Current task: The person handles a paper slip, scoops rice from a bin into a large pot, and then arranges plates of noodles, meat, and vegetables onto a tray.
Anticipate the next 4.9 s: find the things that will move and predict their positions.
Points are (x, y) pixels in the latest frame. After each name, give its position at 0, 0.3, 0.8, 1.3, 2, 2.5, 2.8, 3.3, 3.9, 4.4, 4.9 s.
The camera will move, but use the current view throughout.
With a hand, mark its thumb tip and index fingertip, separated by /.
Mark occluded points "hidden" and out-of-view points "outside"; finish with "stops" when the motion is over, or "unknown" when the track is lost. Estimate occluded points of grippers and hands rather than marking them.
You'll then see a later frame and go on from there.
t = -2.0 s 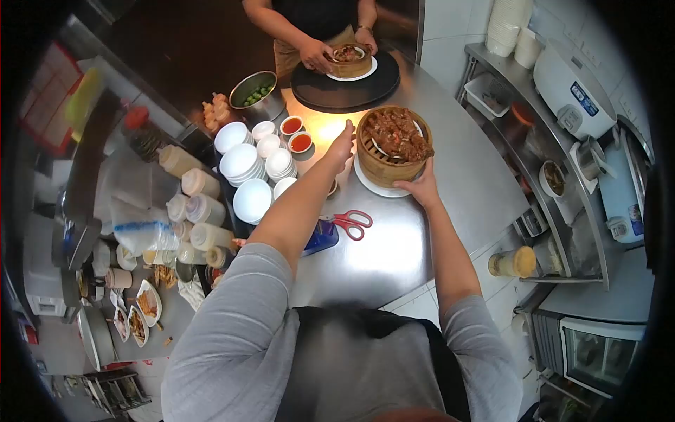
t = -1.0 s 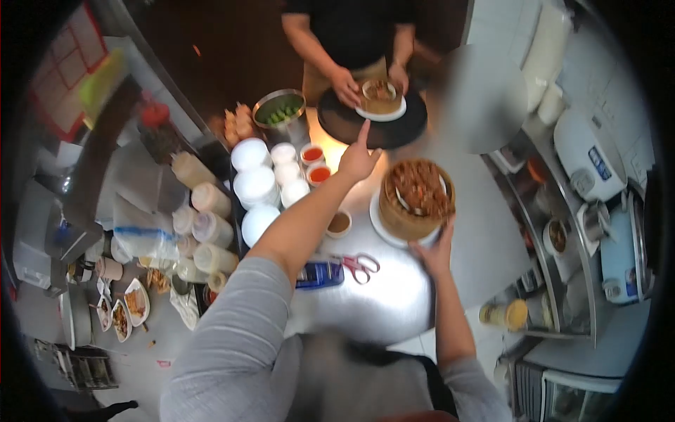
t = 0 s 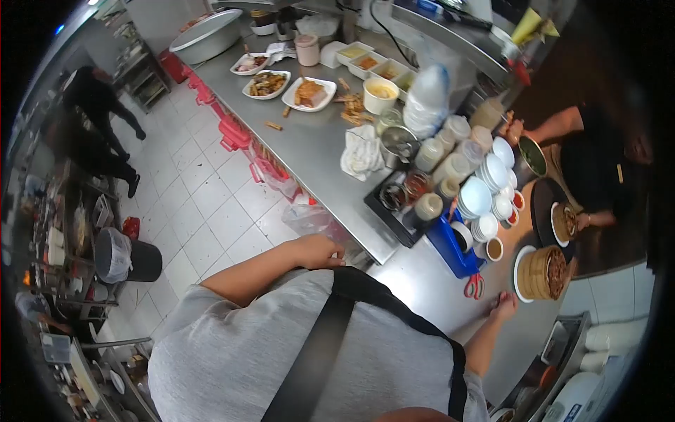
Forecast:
white printed order slip: hidden hidden hidden outside (234, 91) (241, 97) (241, 73) outside outside hidden outside
left hand: (340, 266)/(336, 258) (288, 165)/(289, 149) (280, 125)/(284, 109) (306, 135)/(319, 120) (274, 140)/(276, 126) (274, 140)/(276, 130) (267, 126)/(267, 115) (272, 124)/(273, 112) (273, 124)/(273, 112) (236, 101)/(233, 97) (231, 79)/(231, 78)
right hand: (512, 294)/(513, 292) (553, 300)/(558, 301) outside unknown

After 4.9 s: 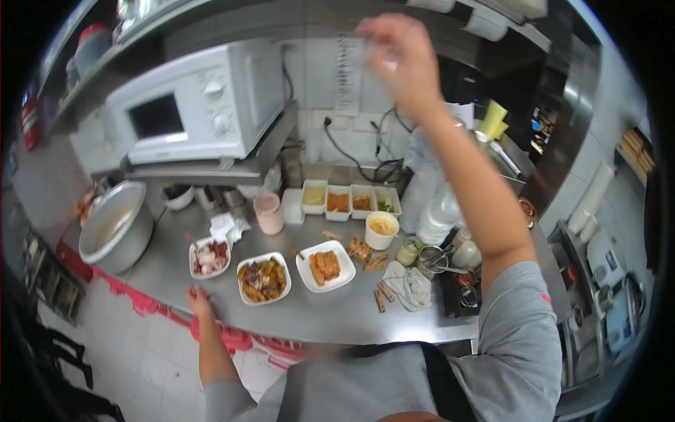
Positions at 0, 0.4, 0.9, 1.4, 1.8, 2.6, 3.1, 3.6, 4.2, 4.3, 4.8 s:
white printed order slip: (392, 130) (396, 259) (380, 272) (378, 147) (374, 7) (268, 182) (376, 5) outside stops
white printed order slip: (430, 4) (430, 4) (430, 4) (430, 4) (430, 4) (430, 4) (430, 4) outside (407, 120) (379, 212) (356, 311)
left hand: (197, 287)/(193, 284) (237, 305)/(226, 299) (318, 328)/(317, 321) (322, 329)/(320, 321) (323, 328)/(320, 321) (297, 191)/(286, 180) (305, 242)/(300, 243) (262, 278)/(258, 279) (271, 310)/(267, 311) (280, 321)/(277, 321) (350, 329)/(346, 319)
right hand: (375, 54)/(366, 32) (392, 274)/(391, 269) (374, 287)/(385, 271) (398, 133)/(394, 119) (389, 5)/outside (309, 141)/(307, 129) (395, 6)/outside outside (425, 118)/(420, 101) (403, 221)/(394, 205) (369, 320)/(362, 306)

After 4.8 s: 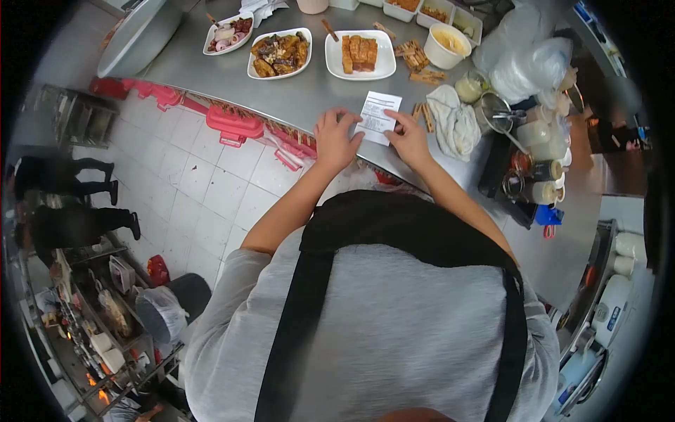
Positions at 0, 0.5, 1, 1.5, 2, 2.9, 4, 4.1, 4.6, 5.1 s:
white dish of stir-fried eggplant: (280, 54) (280, 54) (280, 54) (280, 54) (280, 54) (280, 54) (335, 40) stops
white dish of sliced roast pork: (360, 54) (360, 54) (360, 54) (360, 54) (360, 54) (360, 54) (394, 62) stops
left hand: (359, 135)/(359, 119) (357, 137)/(358, 124) (356, 136)/(363, 125) (332, 122)/(323, 106) (335, 110)/(330, 96) (286, 90)/(274, 89) (299, 42)/(303, 35) (298, 38)/(306, 39) (289, 62)/(289, 61) (323, 96)/(310, 85)

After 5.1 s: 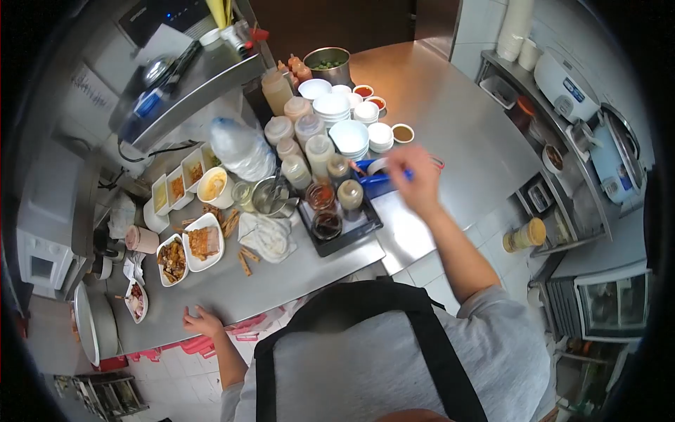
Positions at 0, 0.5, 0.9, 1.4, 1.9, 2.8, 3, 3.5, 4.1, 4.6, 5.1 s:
small cup of brown sauce: (402, 134) (401, 128) (388, 116) (386, 119) (386, 119) (386, 119) (386, 119) (386, 119) (386, 119) (386, 119) hidden
red-handled scissors: (439, 165) (439, 165) (439, 165) (446, 170) (365, 157) (309, 204) (309, 204) (309, 204) (309, 204) (309, 204) hidden
left hand: (196, 307)/(185, 308) (235, 291)/(217, 293) (234, 289)/(216, 293) (235, 290)/(216, 293) (234, 294)/(213, 299) (234, 298)/(213, 301) (234, 297)/(214, 301) (234, 297)/(212, 300) (234, 297)/(212, 300) (232, 292)/(214, 295) (254, 385)/(247, 378)
right hand: (394, 165)/(390, 156) (403, 142)/(409, 112) (389, 125)/(394, 101) (449, 180)/(451, 162) (368, 167)/(353, 150) unknown

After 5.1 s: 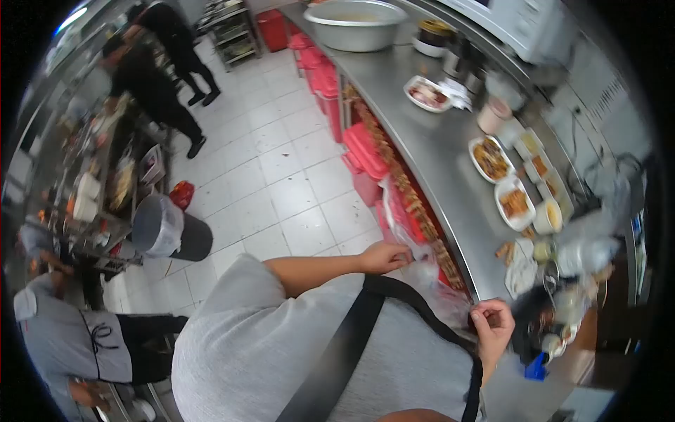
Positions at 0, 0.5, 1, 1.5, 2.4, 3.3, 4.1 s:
red plastic bin lid: (313, 58) (313, 58) (313, 58) (313, 58) (304, 68) (322, 79) (335, 84)
red plastic bin: (313, 77) (313, 77) (313, 77) (313, 77) (287, 74) (291, 54) (296, 62)
clear plastic bags of grain: hidden hidden hidden hidden hidden (289, 57) (293, 83)
left hand: (399, 265)/(407, 257) (291, 225)/(286, 219) (221, 200)/(219, 205) (237, 113)/(237, 117) (286, 56)/(287, 56) (305, 55)/(302, 60) (277, 61)/(277, 55)
right hand: (474, 313)/(482, 309) (361, 150)/(357, 149) (243, 86)/(241, 90) (299, 68)/(295, 74) (296, 72)/(295, 76) (325, 67)/(331, 70) (293, 86)/(300, 86)

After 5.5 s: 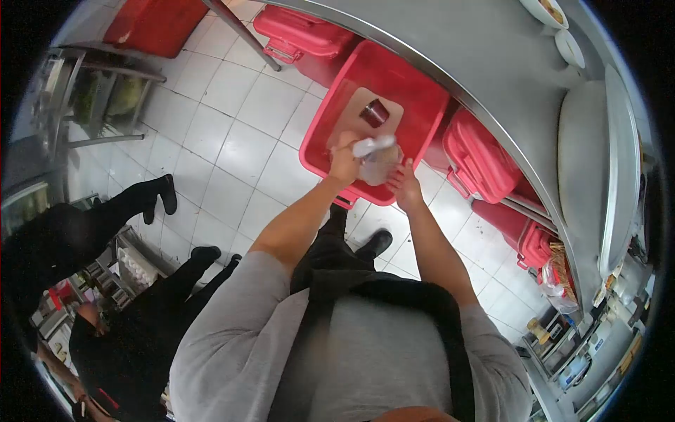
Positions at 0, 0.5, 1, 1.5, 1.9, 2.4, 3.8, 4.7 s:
clear plastic bags of grain: (374, 160) (382, 147) (377, 159) (423, 193) (500, 312) (512, 387) (571, 365) (622, 284)
left hand: (363, 157)/(367, 145) (366, 120)/(370, 136) (364, 124)/(365, 137) (437, 229)/(438, 217) (526, 349)/(520, 348) (509, 392)/(511, 395) (558, 313)/(559, 312) (553, 344)/(551, 343)
right hand: (410, 159)/(393, 165) (418, 156)/(386, 150) (387, 151)/(373, 142) (435, 191)/(417, 180) (483, 292)/(478, 281) (509, 379)/(510, 375) (572, 367)/(571, 368) (624, 284)/(624, 283)

